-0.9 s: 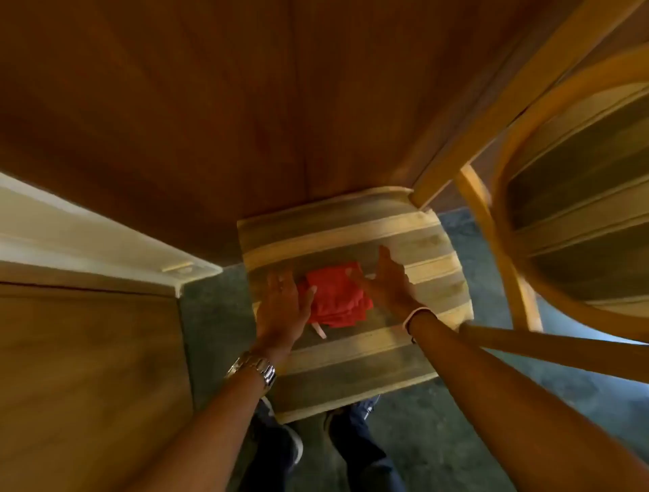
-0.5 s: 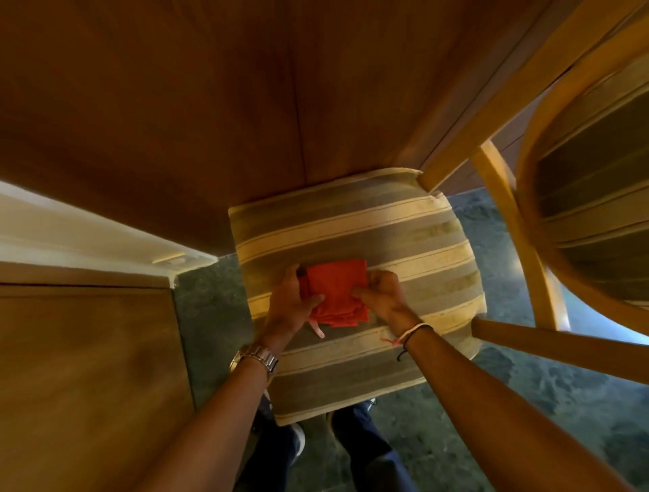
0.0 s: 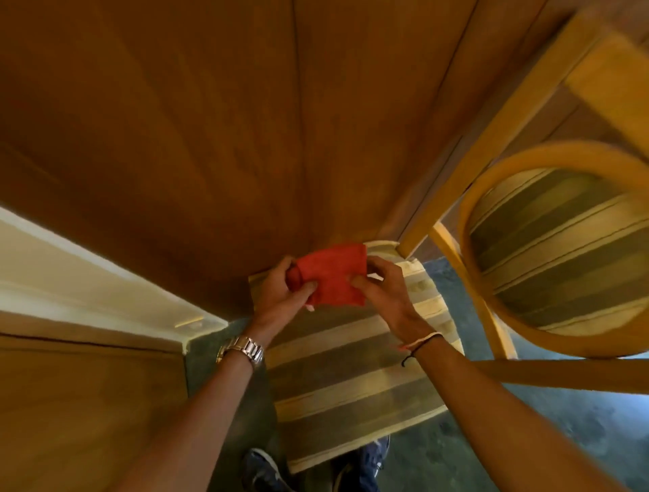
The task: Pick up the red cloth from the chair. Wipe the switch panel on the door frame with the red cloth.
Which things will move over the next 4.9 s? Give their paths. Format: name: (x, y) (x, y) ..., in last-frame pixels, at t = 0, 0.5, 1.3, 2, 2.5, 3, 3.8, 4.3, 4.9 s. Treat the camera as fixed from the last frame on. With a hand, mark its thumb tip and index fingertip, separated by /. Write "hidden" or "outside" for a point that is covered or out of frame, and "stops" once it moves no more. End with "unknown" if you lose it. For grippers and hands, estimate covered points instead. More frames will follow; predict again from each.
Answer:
red cloth: (331, 275) outside hidden hidden hidden hidden hidden hidden hidden
left hand: (318, 282)/(311, 271) outside unknown
right hand: (350, 275)/(356, 261) outside unknown

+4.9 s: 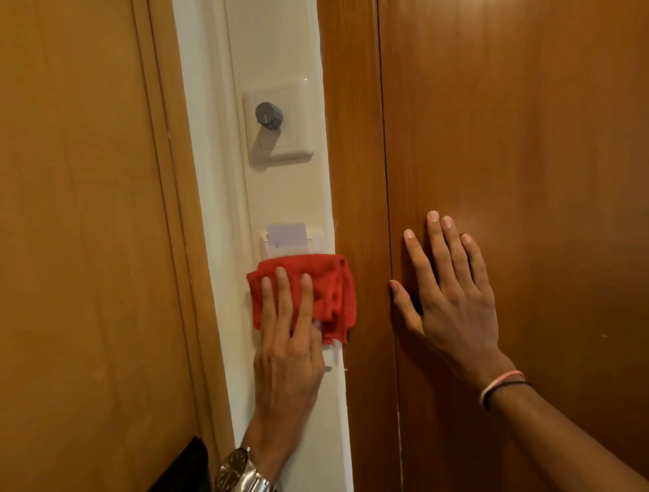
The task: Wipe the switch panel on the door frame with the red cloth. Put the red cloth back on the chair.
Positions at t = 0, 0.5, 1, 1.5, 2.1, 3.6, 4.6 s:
red cloth: (303, 294) (295, 273) (297, 309) (314, 293) (330, 312) outside outside
left hand: (313, 316)/(297, 273) (292, 292)/(274, 255) (304, 333)/(289, 294) (331, 307)/(310, 272) (347, 337)/(329, 299) outside outside
right hand: (397, 277)/(418, 227) (397, 278)/(419, 226) (397, 277)/(419, 226) (398, 278)/(418, 227) (397, 278)/(416, 229) outside outside

